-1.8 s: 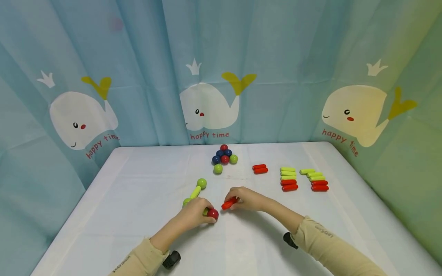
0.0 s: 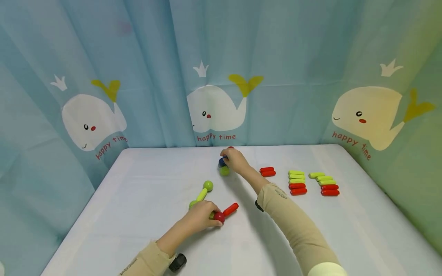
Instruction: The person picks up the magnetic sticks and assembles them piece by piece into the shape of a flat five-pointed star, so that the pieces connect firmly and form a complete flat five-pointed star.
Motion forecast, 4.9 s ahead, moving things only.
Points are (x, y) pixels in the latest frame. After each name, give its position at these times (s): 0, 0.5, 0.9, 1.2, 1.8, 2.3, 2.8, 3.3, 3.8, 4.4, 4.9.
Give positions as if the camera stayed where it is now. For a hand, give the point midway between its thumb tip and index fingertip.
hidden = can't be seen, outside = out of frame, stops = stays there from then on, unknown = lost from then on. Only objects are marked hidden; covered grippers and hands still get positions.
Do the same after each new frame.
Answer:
blue magnetic ball: (222, 163) (222, 162) (221, 162) (221, 162) (221, 161) (222, 159) (229, 158) (233, 166) (235, 171) stops
right hand: (230, 158) (229, 159) (228, 162) (228, 163) (228, 162) (227, 158) (235, 158) (240, 169) (239, 164) (238, 161) (239, 157)

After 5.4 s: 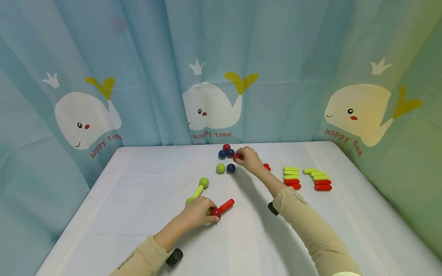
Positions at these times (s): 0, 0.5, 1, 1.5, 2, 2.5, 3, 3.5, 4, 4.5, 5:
magnetic stick and ball assembly: (201, 198) (201, 198) (201, 198) (201, 198) (203, 200) (208, 201) (208, 202) (208, 206) stops
red magnetic stick: (227, 205) (227, 205) (227, 205) (226, 207) (227, 209) (230, 214) (228, 214) (217, 223) stops
red magnetic ball: (238, 157) (243, 173) (240, 196) (237, 200) (238, 202) (244, 211) (241, 209) (231, 224) stops
red magnetic stick: (269, 169) (269, 169) (269, 169) (269, 169) (269, 169) (269, 169) (269, 169) (269, 169) (262, 171) (263, 174) (258, 175)
left hand: (226, 216) (225, 216) (225, 216) (226, 218) (227, 217) (228, 217) (227, 221) (214, 224) (234, 227) stops
right hand: (245, 157) (250, 173) (246, 195) (244, 199) (244, 200) (248, 214) (248, 206) (270, 175) (272, 171) (270, 176) (262, 175)

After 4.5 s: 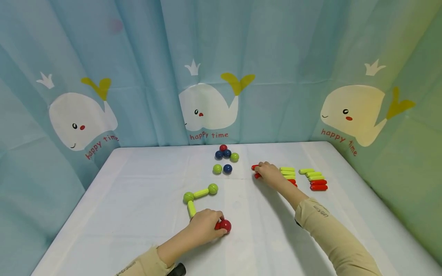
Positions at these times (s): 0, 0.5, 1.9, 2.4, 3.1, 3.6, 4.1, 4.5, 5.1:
red magnetic stick: (259, 175) (254, 175) (231, 209) (228, 211) (229, 206) stops
right hand: (267, 177) (259, 175) (238, 201) (236, 204) (237, 198) (238, 196) (241, 173) (236, 166) (235, 170)

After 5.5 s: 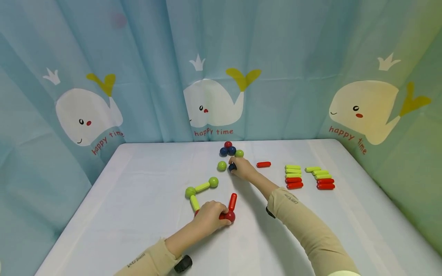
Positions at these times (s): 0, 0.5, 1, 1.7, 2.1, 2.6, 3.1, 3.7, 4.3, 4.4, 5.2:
magnetic stick and ball assembly: (210, 201) (210, 200) (210, 201) (212, 200) (215, 199) (220, 201) (226, 202) stops
red magnetic ball: (230, 217) (230, 216) (230, 216) (231, 215) (231, 215) (236, 217) (244, 219) stops
blue magnetic ball: (233, 167) (233, 167) (237, 180) (239, 190) (239, 190) (244, 192) (250, 193) (250, 193) (250, 193) (250, 193) hidden
red magnetic stick: (233, 202) (233, 202) (233, 202) (233, 202) (233, 202) (240, 204) (247, 206) stops
red magnetic stick: (264, 164) (264, 164) (264, 164) (264, 164) (264, 164) (263, 164) (263, 165) (253, 167) (242, 180) (242, 184) (233, 186)
left hand: (238, 220) (237, 220) (238, 219) (236, 206) (205, 188) (208, 192) (215, 194) stops
right hand: (239, 168) (239, 168) (243, 179) (246, 189) (246, 188) (264, 171) (270, 165) (261, 169) (249, 178) (248, 181) (237, 183)

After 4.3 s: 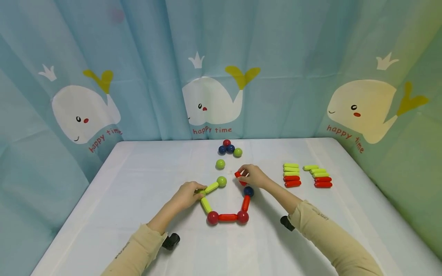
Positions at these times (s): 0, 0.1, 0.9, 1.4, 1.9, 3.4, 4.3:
magnetic stick and ball assembly: (225, 200) (225, 201) (225, 200) (226, 201) (224, 199) (222, 195) (214, 197)
red magnetic stick: (228, 218) (228, 218) (228, 217) (229, 219) (228, 216) (221, 211) (200, 208)
red magnetic ball: (243, 217) (243, 217) (243, 217) (244, 220) (243, 216) (236, 214) (207, 220)
blue magnetic ball: (249, 192) (249, 192) hidden hidden hidden (243, 189) (234, 207)
red magnetic stick: (246, 204) (246, 204) (243, 204) (245, 206) (244, 203) (240, 201) (221, 213)
red magnetic stick: (241, 179) (241, 182) (232, 184) hidden hidden (232, 182) (232, 194)
left hand: (214, 192) (214, 192) (214, 191) (216, 188) (215, 186) (213, 183) (217, 176)
right hand: (247, 177) (246, 179) (235, 182) (227, 188) (225, 186) (248, 187) (243, 209)

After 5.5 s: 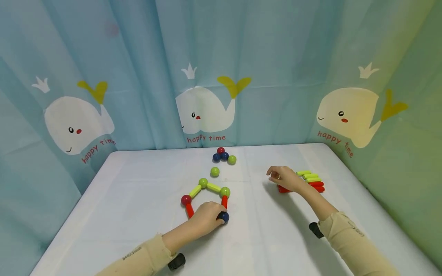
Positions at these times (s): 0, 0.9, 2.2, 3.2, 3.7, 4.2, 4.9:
lime green magnetic stick: hidden (282, 179) (263, 184) (235, 212) stops
right hand: (278, 178) (291, 180) (270, 186) (241, 214) (247, 208) (273, 187) (295, 176)

